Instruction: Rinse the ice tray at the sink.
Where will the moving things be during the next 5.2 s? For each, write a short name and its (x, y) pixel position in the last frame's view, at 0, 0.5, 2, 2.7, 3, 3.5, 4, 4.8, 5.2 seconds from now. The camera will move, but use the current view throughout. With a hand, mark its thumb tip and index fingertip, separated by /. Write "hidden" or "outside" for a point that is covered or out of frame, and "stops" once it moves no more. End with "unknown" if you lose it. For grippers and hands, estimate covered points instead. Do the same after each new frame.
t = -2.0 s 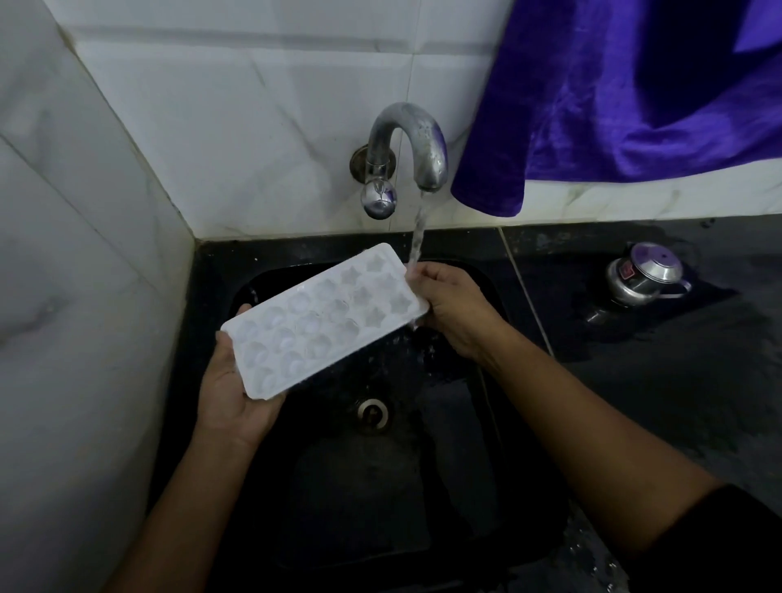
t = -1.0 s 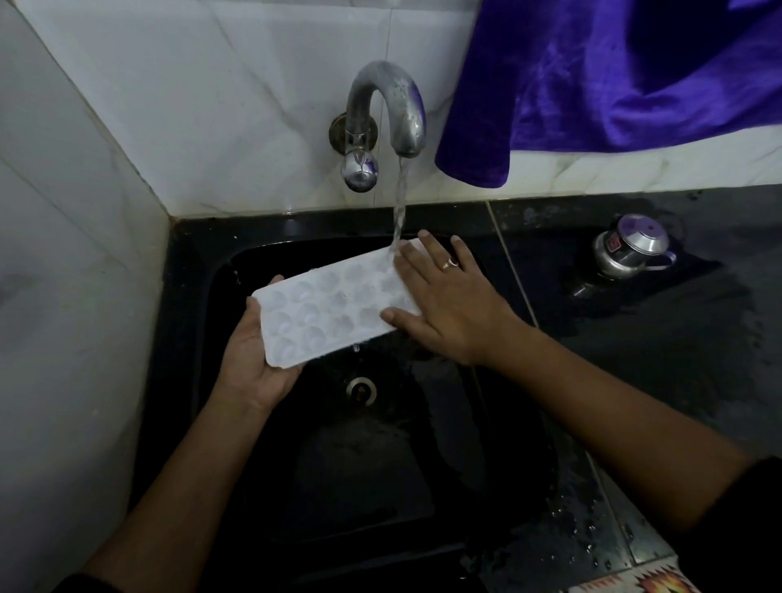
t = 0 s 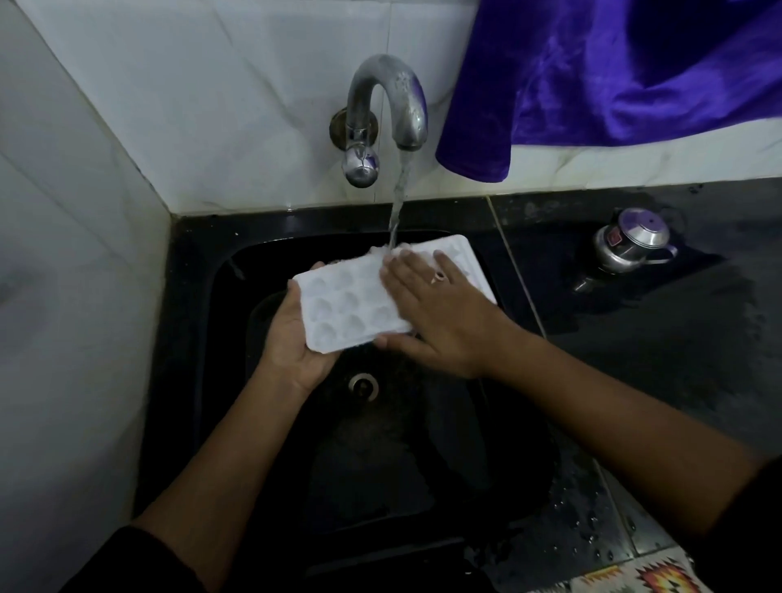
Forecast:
white plastic ice tray: (391, 293) (412, 290) (431, 289) (382, 311) (370, 320) (368, 318) (355, 304) (363, 310) (361, 318)
left hand: (310, 273)/(353, 267) (321, 267)/(366, 264) (339, 263)/(374, 264) (305, 297)/(339, 289) (297, 301)/(329, 292) (290, 298)/(324, 290) (282, 287)/(311, 280) (291, 290)/(320, 284) (287, 297)/(318, 293)
right hand: (377, 334)/(389, 264) (369, 360)/(375, 286) (381, 319)/(383, 279) (364, 309)/(378, 281) (356, 312)/(373, 284) (363, 297)/(389, 275) (360, 360)/(370, 319) (380, 347)/(375, 341) (363, 370)/(359, 369)

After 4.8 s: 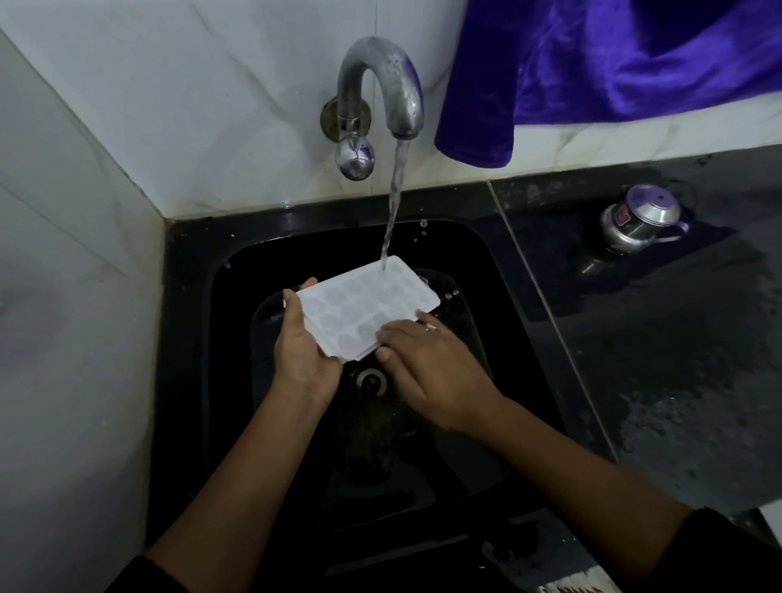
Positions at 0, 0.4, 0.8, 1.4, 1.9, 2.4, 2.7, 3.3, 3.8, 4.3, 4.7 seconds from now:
white plastic ice tray: (367, 307) (365, 315) (363, 317) (373, 326) (371, 296) (388, 299) (379, 299) (384, 306) (368, 298) (378, 309) (374, 307)
left hand: (292, 291)/(321, 282) (288, 298)/(320, 291) (282, 302)/(316, 294) (298, 316)/(331, 305) (311, 285)/(334, 276) (336, 281)/(360, 275) (331, 280)/(353, 279) (323, 285)/(347, 278) (318, 280)/(344, 278) (325, 291)/(347, 283) (317, 292)/(343, 284)
right hand: (386, 345)/(380, 338) (370, 370)/(366, 368) (387, 357)/(384, 358) (391, 310)/(412, 310) (343, 298)/(365, 275) (378, 269)/(401, 259) (357, 289)/(376, 270) (358, 276)/(382, 264) (334, 295)/(349, 273) (373, 289)/(387, 263) (366, 277)/(387, 265)

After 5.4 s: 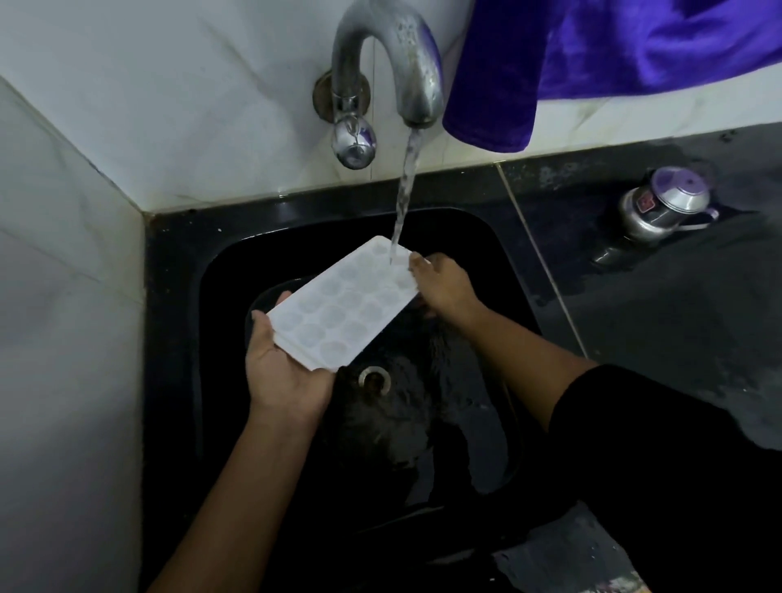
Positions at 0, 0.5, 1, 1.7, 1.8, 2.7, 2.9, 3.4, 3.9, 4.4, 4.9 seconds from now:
white plastic ice tray: (348, 303) (353, 293) (355, 296) (339, 306) (330, 311) (326, 350) (340, 354) (366, 333) (362, 316) (359, 303) (357, 313)
left hand: (263, 309)/(298, 289) (278, 296)/(311, 281) (279, 300)/(308, 279) (243, 325)/(281, 301) (238, 328)/(279, 304) (215, 366)/(265, 338) (229, 356)/(281, 335) (258, 304)/(304, 292) (340, 310)/(344, 301) (338, 305)/(338, 291) (342, 315)/(344, 292)
right hand: (412, 253)/(418, 272) (369, 324)/(370, 304) (375, 322)/(376, 328) (391, 304)/(398, 286) (384, 304)/(389, 284) (385, 264)/(395, 294) (400, 264)/(395, 283) (417, 298)/(421, 329) (402, 291)/(396, 310) (392, 293)/(384, 309) (390, 277)/(383, 295)

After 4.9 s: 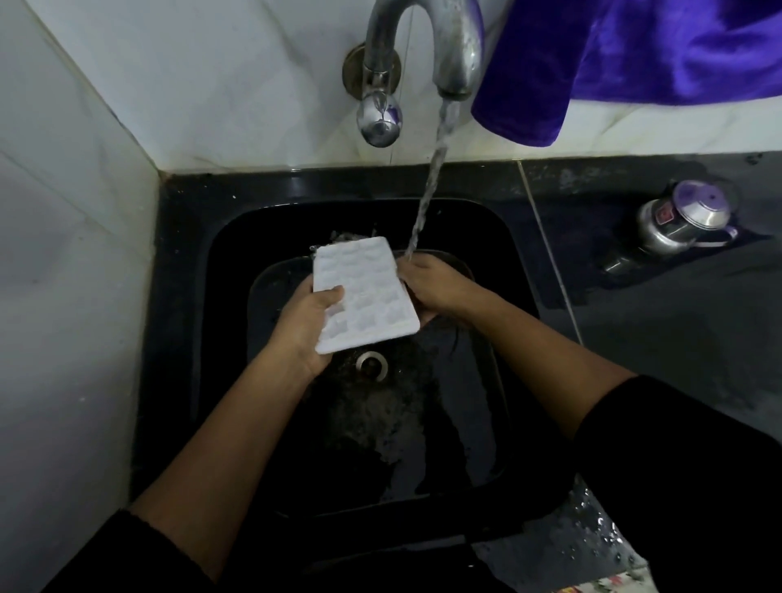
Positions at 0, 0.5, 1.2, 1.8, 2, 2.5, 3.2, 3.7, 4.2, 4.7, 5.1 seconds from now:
white plastic ice tray: (363, 293) (370, 301) (403, 287) (436, 281) (426, 287) (446, 285) (429, 323) (414, 335) (427, 348) (417, 312) (370, 304)
left hand: (348, 294)/(353, 271) (351, 300)/(352, 273) (392, 277)/(398, 257) (390, 257)/(406, 258) (387, 274)/(390, 265) (396, 287)/(377, 256) (356, 252)/(370, 242) (366, 238)/(356, 274) (384, 263)/(387, 271) (396, 320)/(400, 304) (302, 296)/(338, 293)
right hand: (400, 261)/(391, 278) (400, 248)/(396, 271) (436, 289)/(422, 293) (455, 292)/(443, 291) (457, 284)/(443, 290) (481, 273)/(465, 276) (456, 306)/(445, 296) (432, 308)/(418, 289) (449, 328)/(440, 322) (450, 295)/(441, 305) (452, 280)/(440, 287)

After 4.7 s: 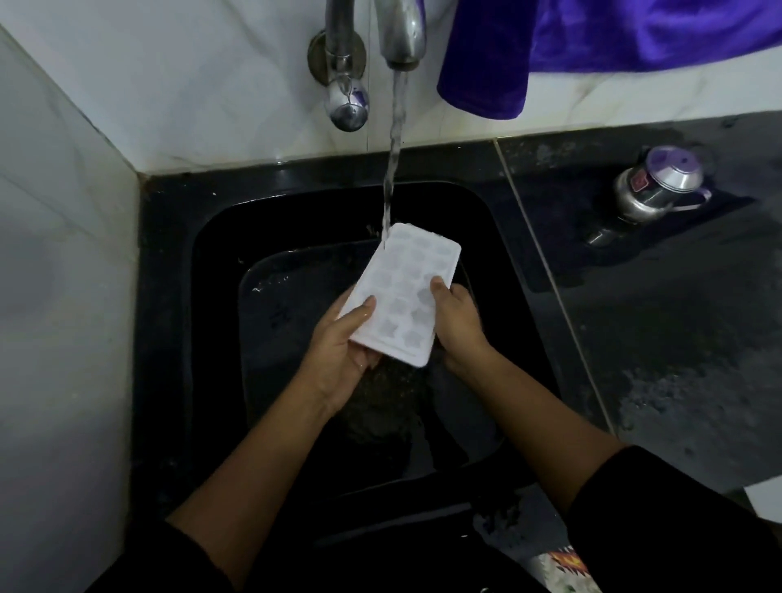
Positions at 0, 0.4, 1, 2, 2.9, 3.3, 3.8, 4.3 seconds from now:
white plastic ice tray: (401, 293) (355, 289) (321, 296) (367, 301) (350, 287) (350, 291) (369, 269) (402, 264)
left hand: (378, 301)/(383, 286) (285, 285)/(322, 280) (223, 302)/(279, 292) (324, 281)/(342, 282) (302, 273)/(321, 272) (288, 279)/(328, 275) (332, 269)/(319, 248) (334, 236)/(382, 234)
right hand: (433, 275)/(425, 286) (433, 260)/(423, 269) (390, 230)/(390, 258) (359, 272)/(380, 247) (375, 269)/(408, 260) (392, 252)/(418, 257) (403, 228)/(398, 243) (368, 270)/(376, 235)

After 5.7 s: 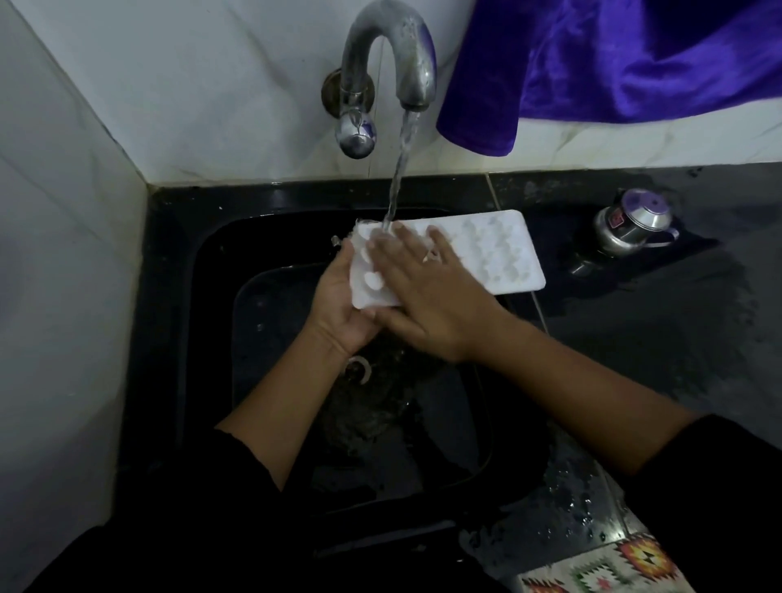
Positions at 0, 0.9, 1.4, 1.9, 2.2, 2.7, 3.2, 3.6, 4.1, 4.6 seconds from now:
white plastic ice tray: (445, 258) (397, 258) (390, 266) (370, 263) (371, 277) (359, 281) (364, 294) (357, 305) (338, 300) (351, 300)
left hand: (361, 242)/(404, 236) (306, 244)/(344, 229) (294, 249)/(330, 238) (273, 253)/(309, 236) (273, 262)/(312, 245) (267, 267)/(306, 245) (271, 275)/(316, 258) (260, 286)/(329, 257) (244, 280)/(289, 258) (276, 272)/(333, 258)
right hand: (372, 293)/(382, 231) (352, 332)/(367, 256) (370, 290)/(393, 226) (345, 316)/(371, 247) (351, 294)/(382, 234) (341, 320)/(366, 251) (364, 272)/(406, 234) (365, 279)/(407, 240) (341, 332)/(375, 274) (363, 298)/(406, 269)

